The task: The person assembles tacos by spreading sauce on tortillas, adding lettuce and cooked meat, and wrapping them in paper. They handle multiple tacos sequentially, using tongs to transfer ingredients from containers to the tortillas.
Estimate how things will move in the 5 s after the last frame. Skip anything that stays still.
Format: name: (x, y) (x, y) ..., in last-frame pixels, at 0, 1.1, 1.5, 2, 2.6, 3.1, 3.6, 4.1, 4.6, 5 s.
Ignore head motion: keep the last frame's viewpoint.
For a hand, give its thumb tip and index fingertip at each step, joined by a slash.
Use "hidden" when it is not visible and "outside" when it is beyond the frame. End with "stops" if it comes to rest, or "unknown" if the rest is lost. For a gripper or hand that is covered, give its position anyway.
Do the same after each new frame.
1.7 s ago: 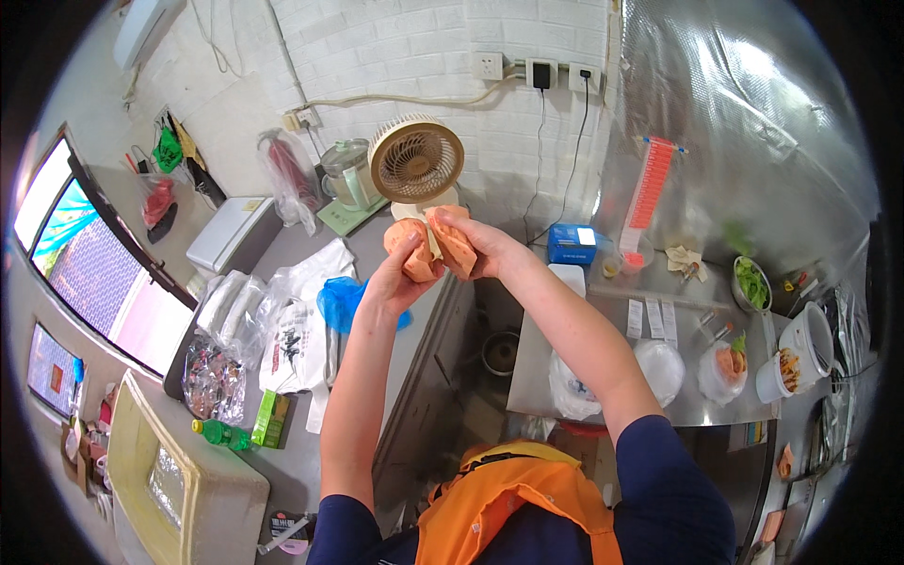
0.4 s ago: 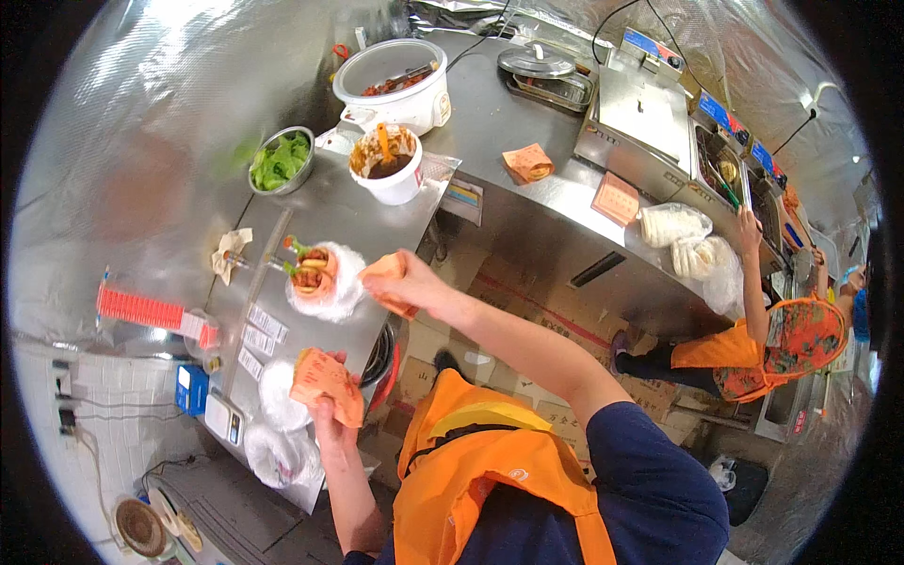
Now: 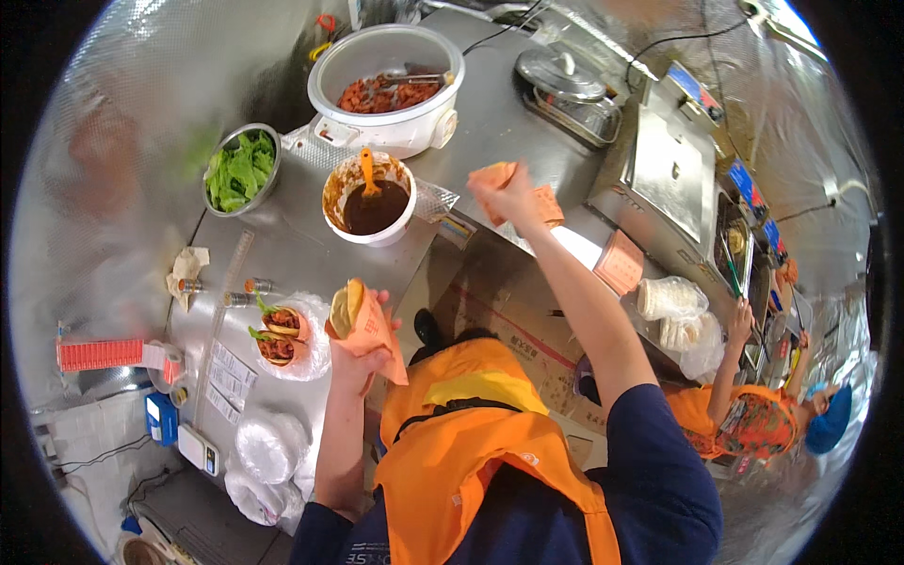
flatbread in orange paper sleeve: (364, 325) (461, 214) (464, 181) (463, 198) stops
flatbread in orange paper sleeve: (493, 188) (496, 160) stops
white order receipt: (220, 404) (220, 404) (220, 404) (220, 404) (218, 408) (213, 376) (215, 388) stops
white order receipt: (147, 435) (147, 435) (147, 435) (147, 435) (147, 435) (147, 435) (148, 431) (215, 422) (214, 403) (215, 415)
long clear ruler: (226, 304) (226, 304) (226, 304) (226, 304) (230, 322) (217, 341) (201, 363) (201, 363) (228, 333) (218, 325)
left hand: (387, 354)/(359, 290) (473, 244)/(439, 207) (494, 231)/(471, 204) (312, 389)/(291, 370) (211, 410)/(200, 399) (212, 409)/(199, 397) (168, 439)/(162, 436) (236, 411)/(227, 411) (210, 412)/(200, 398) (208, 421)/(199, 412)
right hand: (467, 187)/(507, 166) (455, 238)/(463, 202) (501, 187)/(509, 169) (320, 313)/(304, 298) (234, 419)/(228, 411) (233, 396)/(217, 386) (219, 427)/(208, 410) (222, 431)/(209, 415) (240, 428)/(221, 412) (216, 446)/(201, 432)

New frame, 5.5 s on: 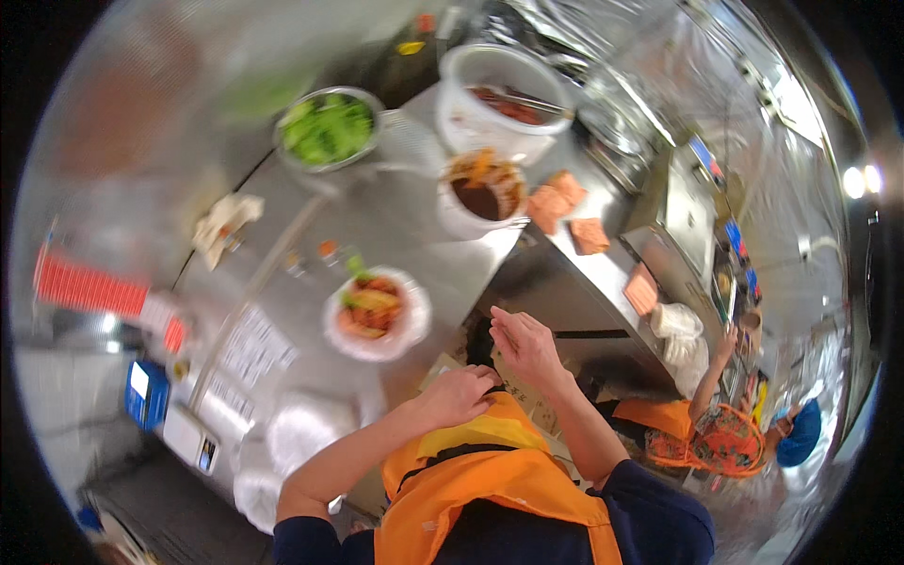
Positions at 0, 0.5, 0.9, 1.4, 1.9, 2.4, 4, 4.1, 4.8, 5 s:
flatbread in orange paper sleeve: (545, 208) (550, 212) (573, 224) (517, 247) (484, 225) (489, 195) (444, 217) (442, 215) (388, 190) (396, 157)
orange-handled sauce brush: (480, 168) (480, 168) (480, 168) (462, 174) (500, 180) (517, 172) (480, 183) stops
metal tongs: (525, 102) (525, 102) (525, 102) (525, 102) (525, 102) (525, 102) (482, 74) (442, 76) (422, 128) (457, 132)
green lettuce leaf: hidden hidden hidden hidden hidden hidden hidden hidden (374, 93) (405, 89)
left hand: (490, 401)/(495, 382) (542, 240)/(525, 195) (565, 254)/(548, 214) (535, 276)/(478, 239) (506, 251)/(451, 215) (492, 230)/(451, 183) (470, 234)/(408, 217) (469, 233)/(406, 217) (412, 202)/(352, 196) (422, 172)/(357, 155)
right hand: (495, 332)/(495, 312) (613, 271)/(614, 261) (601, 230)/(595, 225) (453, 188)/(462, 192) (494, 174)/(494, 187) (516, 166)/(513, 169) (524, 100)/(526, 107) (499, 101)/(503, 108) (465, 141)/(475, 153) (517, 154)/(517, 165)

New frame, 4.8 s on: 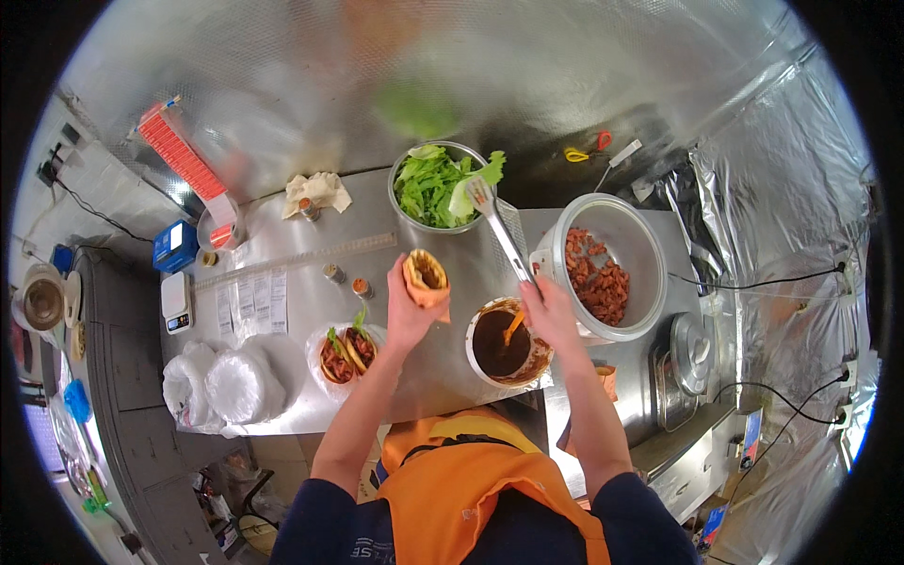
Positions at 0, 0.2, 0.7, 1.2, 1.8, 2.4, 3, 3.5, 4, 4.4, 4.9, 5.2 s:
flatbread in orange paper sleeve: (427, 278) (445, 258) (477, 280) (486, 278) (497, 273) (506, 294) (560, 261) (619, 259) (599, 248) (589, 210) (594, 220) (602, 239)
metal tongs: (506, 240) (523, 270) (538, 331) (554, 321) (618, 301) (620, 258) (621, 291) (665, 294) (686, 280) (596, 262) (604, 277) (671, 283)
green lettuce leaf: (477, 184) (494, 202) (510, 261) (507, 235) (509, 243) (510, 267) (568, 233) (634, 225) (608, 215) (597, 172) (600, 182) (609, 207)
left hand: (446, 299)/(404, 257) (467, 283)/(425, 229) (486, 300)/(476, 243) (495, 300)/(484, 240) (511, 297)/(485, 235) (523, 319)/(498, 255) (571, 288)/(553, 217) (627, 287)/(613, 215) (599, 271)/(606, 223) (596, 240)/(598, 184) (596, 241)/(600, 191) (600, 257)/(610, 206)
right hand: (523, 282)/(527, 298) (547, 333)/(543, 340) (565, 385)/(576, 378) (582, 380)/(579, 394) (638, 364)/(644, 342) (622, 278)/(633, 283) (635, 317)/(645, 321) (675, 338)/(680, 336) (697, 320)/(700, 308) (596, 285)/(603, 288) (617, 305)/(619, 307) (679, 323)/(680, 331)

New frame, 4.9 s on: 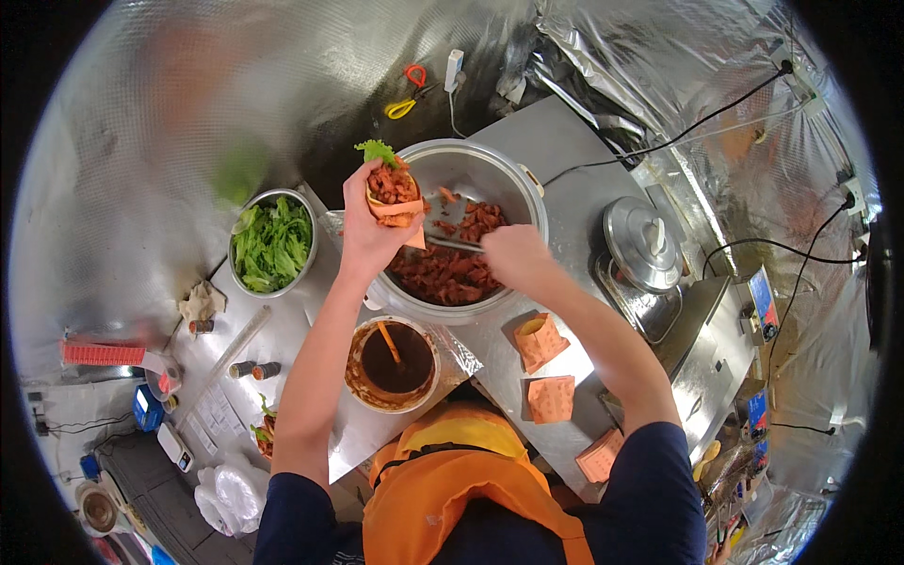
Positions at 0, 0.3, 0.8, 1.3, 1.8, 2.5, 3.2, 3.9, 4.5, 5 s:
flatbread in orange paper sleeve: (394, 196) (420, 208) (437, 207) (447, 213) (427, 222) (421, 232) (176, 463) (170, 438) (168, 443) (181, 433)
metal tongs: (455, 243) (520, 221) (522, 246) (511, 238) (489, 245) (493, 265) (231, 467) hidden hidden hidden
green lettuce leaf: (376, 151) (410, 166) (427, 164) (439, 165) (422, 175) (408, 193) (177, 412) stops
left hand: (416, 214)/(379, 163) (437, 224)/(403, 168) (460, 225)/(425, 173) (470, 230)/(434, 174) (453, 234)/(407, 182) (456, 252)/(373, 182) (186, 458)/(182, 433) (167, 441)/(160, 437) (159, 445)/(149, 434) (196, 448)/(167, 413)
right hand: (497, 258)/(503, 259) (561, 266)/(574, 269) (577, 295)/(586, 255) (561, 286)/(572, 271) (541, 298)/(552, 261) (502, 270)/(516, 222) (194, 467)/(165, 439) (174, 425)/(180, 417) (176, 412)/(192, 413) (177, 416)/(186, 422)

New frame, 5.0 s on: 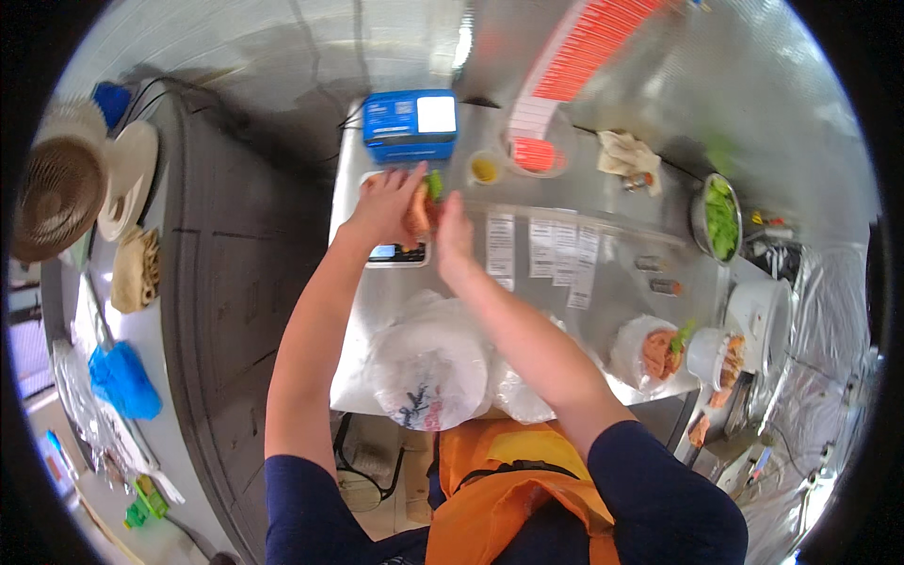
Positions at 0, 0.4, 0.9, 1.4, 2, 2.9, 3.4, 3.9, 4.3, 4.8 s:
flatbread in orange paper sleeve: (418, 209) (517, 248) (719, 356) (770, 344) (785, 327) (786, 326) (785, 328) (786, 328) (788, 327) (786, 316)
metal tongs: hidden hidden (748, 308) (765, 329) (781, 363) (778, 360) (782, 362) (779, 366) (779, 364) (775, 355)
green lettuce leaf: (434, 185) (506, 209) (720, 332) (772, 320) (784, 306) (790, 309) (788, 314) (791, 311) (792, 312) (790, 301)
left hand: (408, 245)/(422, 166) (521, 276)/(509, 199) (712, 379)/(720, 327) (761, 362)/(774, 319) (773, 339)/(794, 304) (775, 335)/(795, 307) (774, 338)/(794, 310) (776, 337)/(796, 310) (778, 338)/(795, 308) (774, 326)/(796, 295)
right hand: (458, 190)/(430, 202) (595, 254)/(563, 241) (750, 334)/(749, 341) (770, 353)/(766, 357) (785, 403)/(787, 399) (782, 395)/(782, 392) (783, 399)/(784, 396) (783, 406)/(786, 402) (781, 401)/(781, 397) (780, 383)/(778, 384)

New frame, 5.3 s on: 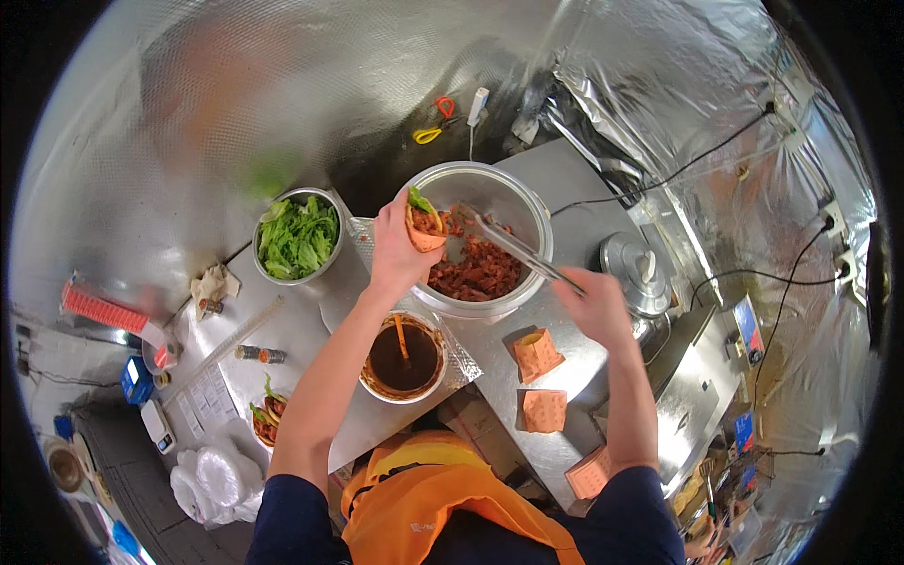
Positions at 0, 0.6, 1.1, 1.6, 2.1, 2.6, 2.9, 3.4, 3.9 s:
flatbread in orange paper sleeve: (425, 226) (443, 224) (353, 302) (199, 463) (229, 458) (242, 447) (227, 456) stops
flatbread in orange paper sleeve: (537, 355) (537, 355) (537, 355) (537, 355) (537, 355) (537, 355) (537, 355) (522, 345) (444, 401)
metal tongs: (517, 250) (516, 255) (467, 261) stops
green lettuce leaf: (420, 202) (440, 180) (341, 270) (184, 456) (218, 453) (231, 437) (215, 448) stops
left hand: (440, 251)/(406, 188) (464, 243)/(428, 179) (390, 322)/(332, 272) (226, 458)/(178, 458) (249, 458)/(210, 456) (267, 461)/(227, 443) (326, 467)/(313, 445) (507, 386)/(492, 362) (455, 439)/(428, 355)
right hand: (557, 285)/(559, 276) (568, 315)/(576, 289) (462, 278)/(481, 251) (209, 479)/(192, 445) (240, 466)/(234, 446) (249, 466)/(236, 433) (340, 449)/(339, 429) (508, 364)/(546, 330) (462, 398)/(468, 349)

